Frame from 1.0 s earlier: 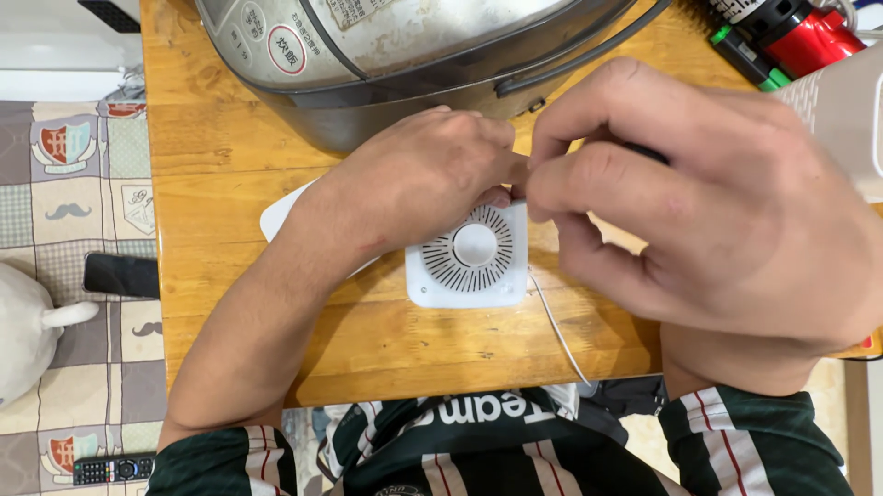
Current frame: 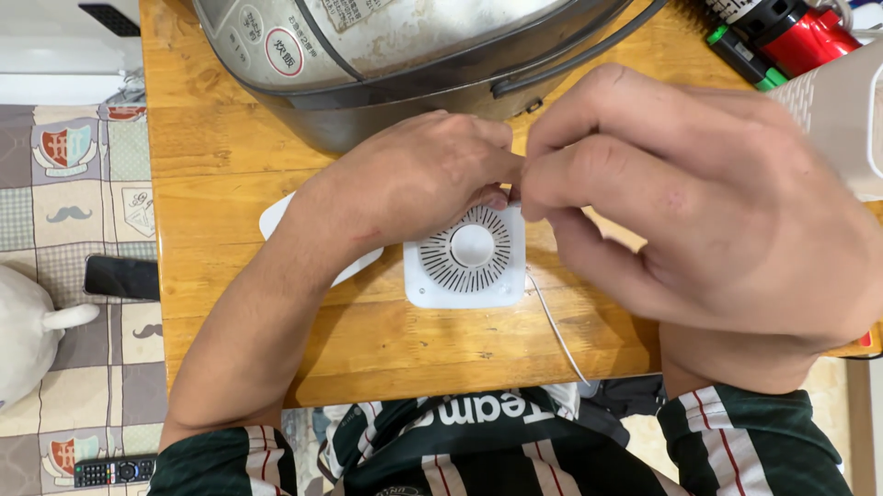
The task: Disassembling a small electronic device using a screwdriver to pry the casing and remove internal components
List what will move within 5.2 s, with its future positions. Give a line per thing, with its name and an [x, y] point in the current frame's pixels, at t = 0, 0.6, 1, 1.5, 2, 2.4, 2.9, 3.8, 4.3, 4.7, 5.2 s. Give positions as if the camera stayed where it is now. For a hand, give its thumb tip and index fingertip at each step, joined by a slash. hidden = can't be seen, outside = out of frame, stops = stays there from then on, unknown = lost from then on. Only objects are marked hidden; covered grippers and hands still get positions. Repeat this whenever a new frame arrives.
black-handled screwdriver: hidden [585, 191] [583, 186] [580, 179] [612, 146] hidden hidden [562, 185] [549, 197] [552, 185] [549, 194]
left hand: [499, 192]/[505, 201] [500, 196]/[511, 204] [497, 193]/[513, 198] [497, 196]/[501, 201] [497, 194]/[501, 201] [482, 196]/[495, 204] stops
right hand: [553, 170]/[549, 193] [553, 176]/[545, 201] [561, 177]/[549, 200] [541, 162]/[546, 187] [553, 165]/[541, 187] [555, 166]/[543, 186] [550, 178]/[530, 187] [533, 170]/[530, 182] [512, 196]/[526, 178] [511, 183]/[521, 167] [543, 177]/[524, 178]

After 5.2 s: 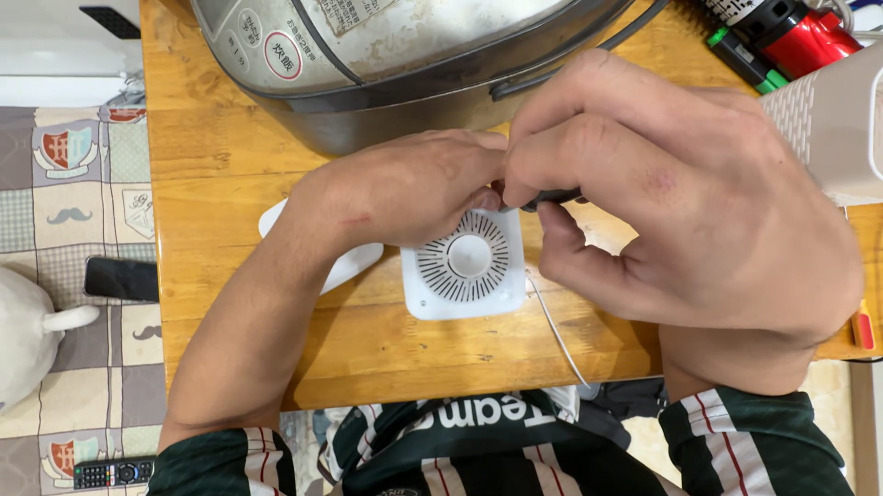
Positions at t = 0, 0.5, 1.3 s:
black-handled screwdriver: [552, 196] [570, 183] [561, 196]
left hand: [489, 195]/[491, 204] [496, 199]/[496, 202] [510, 199]/[501, 204]
right hand: [546, 179]/[527, 179] [527, 165]/[515, 172] [532, 173]/[524, 180]

